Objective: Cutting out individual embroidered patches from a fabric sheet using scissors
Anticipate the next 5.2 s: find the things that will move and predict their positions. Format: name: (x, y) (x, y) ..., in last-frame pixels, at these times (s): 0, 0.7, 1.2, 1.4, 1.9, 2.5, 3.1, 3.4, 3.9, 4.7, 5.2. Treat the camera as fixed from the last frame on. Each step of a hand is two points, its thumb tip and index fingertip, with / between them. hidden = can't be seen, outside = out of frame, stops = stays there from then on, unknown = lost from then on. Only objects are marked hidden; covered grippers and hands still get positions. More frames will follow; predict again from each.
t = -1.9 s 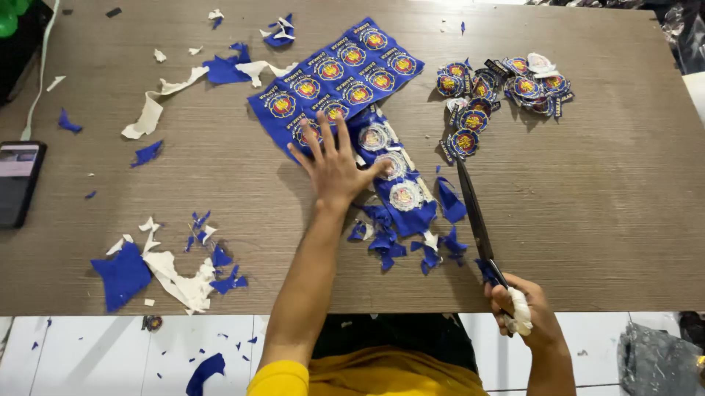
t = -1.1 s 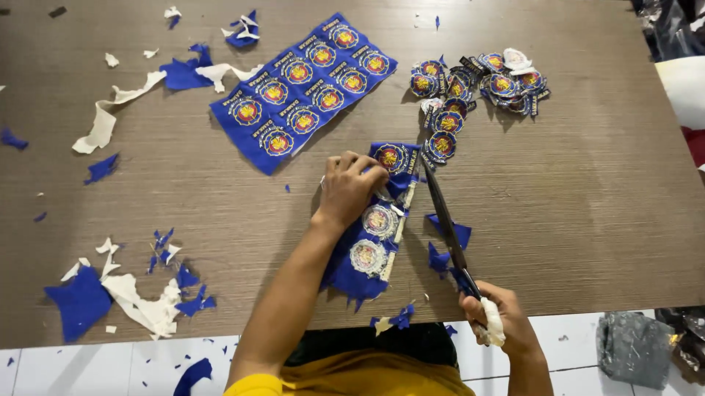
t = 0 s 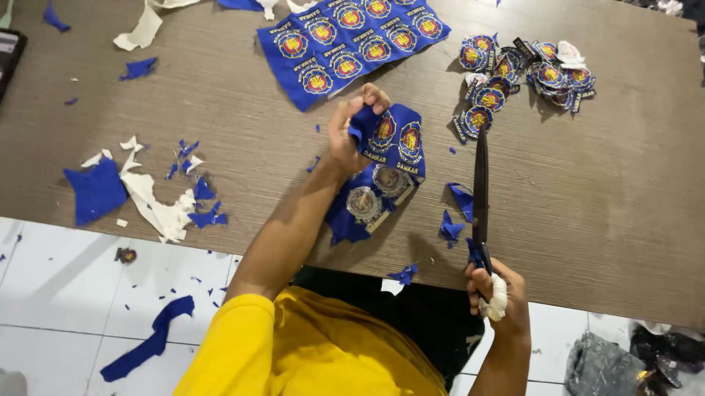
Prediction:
large black scissors: (480, 223) (485, 224) (481, 220) (477, 221) (492, 225) (487, 226) (487, 220) (487, 221) (487, 215) (494, 222) (531, 223)
narrow blue fabric strip of patches: (380, 174) (394, 179) (402, 200) (404, 211) (382, 221) (437, 190) (427, 227) (432, 230) (434, 223) (434, 223) (425, 199)
round patch with white backing: hidden (359, 133) (359, 133) (359, 133) (359, 133) (359, 133) (359, 133) (359, 133) (362, 129) (493, 106) (491, 110)
left hand: (361, 101)/(366, 106) (414, 109)/(409, 87) (403, 169)/(456, 136) (433, 176)/(455, 177) (436, 189)/(441, 163) (439, 213)/(467, 185) (450, 236)/(437, 229) (451, 247)/(445, 231) (389, 154)/(384, 134) (498, 91)/(480, 43) (454, 166)/(460, 143)
right hand: (476, 269)/(470, 275) (480, 269)/(472, 273) (476, 264)/(468, 268) (475, 267)/(469, 273) (481, 261)/(474, 268) (478, 261)/(471, 271) (479, 254)/(469, 263) (479, 255)/(468, 263) (476, 258)/(473, 267) (477, 261)/(476, 271) (489, 256)/(486, 257)

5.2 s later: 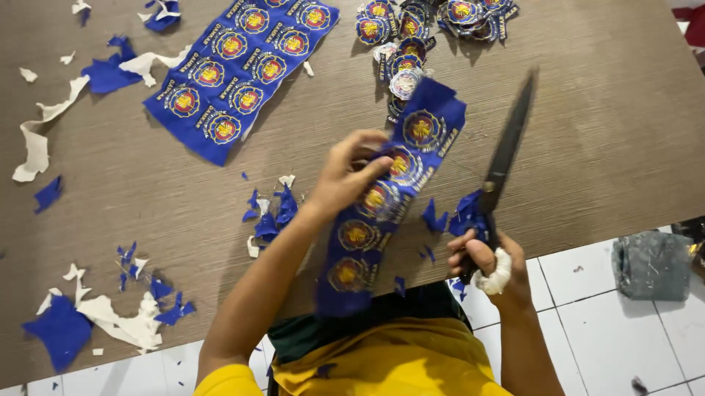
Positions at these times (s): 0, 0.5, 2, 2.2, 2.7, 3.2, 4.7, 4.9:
large black scissors: (492, 187) (517, 180) (523, 239) (489, 262) (452, 290) (432, 295) (406, 236) (396, 203)
narrow blue fabric strip of patches: (383, 198) (345, 166) (361, 195) (361, 195) (305, 225) (307, 232) (296, 236) (285, 228)
left hand: (389, 162)/(387, 134) (300, 198)/(291, 202) (467, 282)/(468, 224) (426, 237)/(438, 223) (371, 206)/(361, 203) (365, 184)/(361, 175) (347, 196)/(329, 158) (326, 172)/(295, 123)
right hand: (462, 239)/(461, 238) (480, 230)/(465, 231) (530, 296)/(519, 293) (497, 330)/(481, 309) (488, 355)/(459, 355) (450, 344)/(437, 352) (437, 292)/(439, 297) (421, 259)/(429, 251)

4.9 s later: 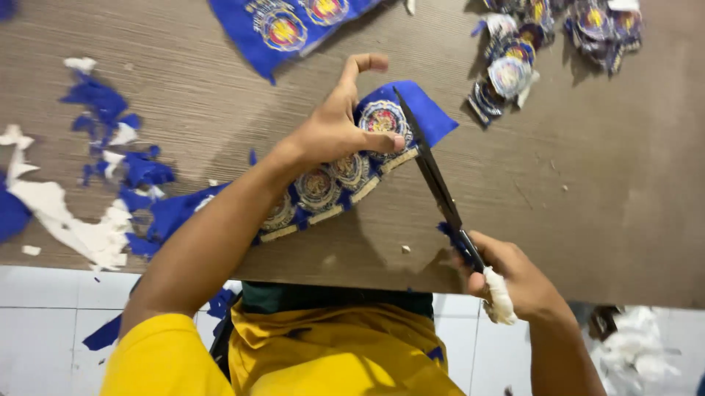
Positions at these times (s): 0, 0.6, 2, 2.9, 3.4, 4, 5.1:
large black scissors: (446, 204) (438, 213) (440, 217) (445, 230) (452, 262) (438, 260) (436, 256)
narrow blue fabric strip of patches: (316, 185) (318, 180) (314, 188) (321, 198) (358, 240) (363, 250) (361, 253)
left hand: (403, 145)/(386, 66) (406, 148)/(392, 41) (404, 157)/(388, 48) (411, 162)/(405, 89) (443, 179)/(433, 189) (425, 194)/(401, 199) (420, 200)/(390, 201)
right hand: (455, 274)/(461, 266) (456, 289)/(453, 271) (469, 283)/(454, 283) (463, 300)/(447, 301) (470, 344)/(427, 319) (471, 345)/(426, 320) (453, 335)/(425, 316)

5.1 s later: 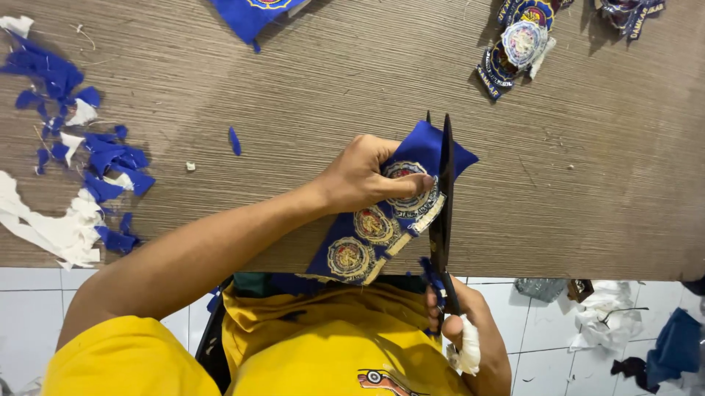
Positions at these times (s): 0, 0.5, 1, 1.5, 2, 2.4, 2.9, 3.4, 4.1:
large black scissors: (441, 242) (441, 241) (448, 241) (481, 241) (463, 240) (466, 257) (445, 265) (438, 245) (441, 240)
narrow blue fabric strip of patches: (361, 240) (357, 241) (362, 240) (390, 205) (362, 185) (347, 186) (353, 179) (354, 183) (346, 193)
left hand: (426, 184)/(394, 184) (424, 185)/(402, 188) (432, 199)/(417, 191) (413, 178)/(420, 171) (406, 166)/(406, 162) (409, 147)/(412, 144) (407, 164)/(416, 98) (408, 178)/(428, 113) (405, 189)/(419, 123)
right hand: (462, 327)/(428, 301) (456, 321)/(434, 301) (456, 315)/(444, 304) (490, 328)/(465, 309) (460, 315)/(451, 311) (505, 348)/(445, 326) (496, 355)/(436, 323) (481, 324)/(434, 306) (484, 331)/(438, 309)

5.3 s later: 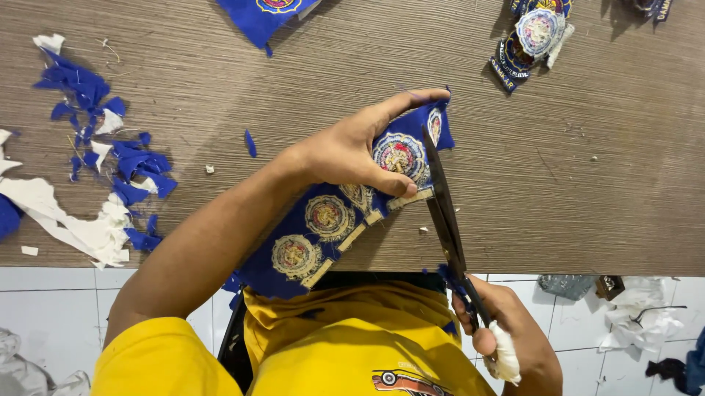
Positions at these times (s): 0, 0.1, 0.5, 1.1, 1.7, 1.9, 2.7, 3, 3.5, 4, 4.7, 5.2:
large black scissors: (452, 246) (451, 246) (450, 245) (457, 239) (456, 239) (460, 239) (461, 235) stops
narrow blue fabric strip of patches: (352, 198) (352, 198) (351, 199) (354, 196) (387, 202) (393, 204) (392, 202) (391, 202) stops
left hand: (413, 193)/(444, 96) (412, 193)/(443, 93) (411, 192)/(440, 88) (422, 166)/(434, 67) (437, 182)/(437, 81) (439, 179)/(434, 72) (441, 186)/(415, 55) (442, 185)/(419, 57) (441, 185)/(412, 53) (437, 175)/(430, 77) stops
right hand: (496, 338)/(465, 320) (502, 336)/(467, 319) (489, 341)/(463, 319) (491, 338)/(459, 308) (483, 328)/(449, 277) (486, 331)/(446, 309) (485, 329)/(449, 277) (481, 319)/(447, 303) (483, 320)/(452, 304) (483, 324)/(453, 300) stops

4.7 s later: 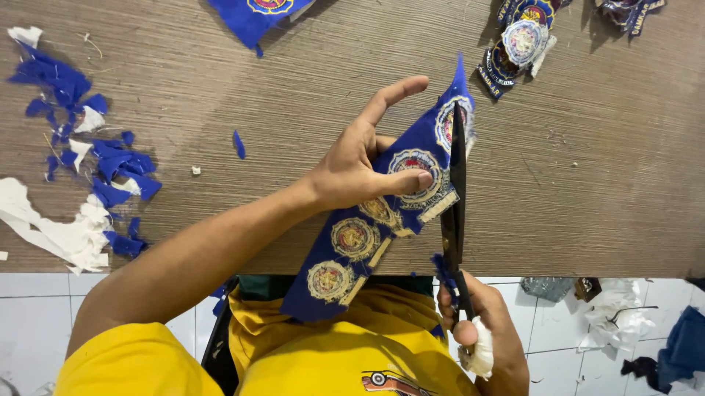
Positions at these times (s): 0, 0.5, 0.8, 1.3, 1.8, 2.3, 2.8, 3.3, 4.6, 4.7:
large black scissors: (453, 238) (453, 238) (452, 240) (452, 243) (450, 260) (443, 251) (488, 228) (490, 241) (465, 271) (463, 268)
narrow blue fabric strip of patches: (378, 209) (377, 210) (375, 212) (365, 218) (356, 226) (352, 231) (366, 193) (387, 187) (380, 186) (380, 189)
left hand: (427, 183)/(423, 85) (427, 185)/(420, 82) (424, 185)/(423, 81) (402, 175)/(440, 99) (415, 199)/(428, 175) (418, 211)/(402, 196) (411, 119)/(413, 114) (409, 133)/(426, 121) (419, 202)/(433, 157) (418, 204)/(434, 160)
right hand: (475, 334)/(444, 306) (470, 332)/(439, 304) (473, 338)/(450, 311) (450, 321)/(453, 309) (494, 347)/(448, 311) (482, 340)/(445, 321) (496, 334)/(451, 287) (495, 339)/(453, 299) (519, 364)/(465, 337) (519, 364)/(466, 335)

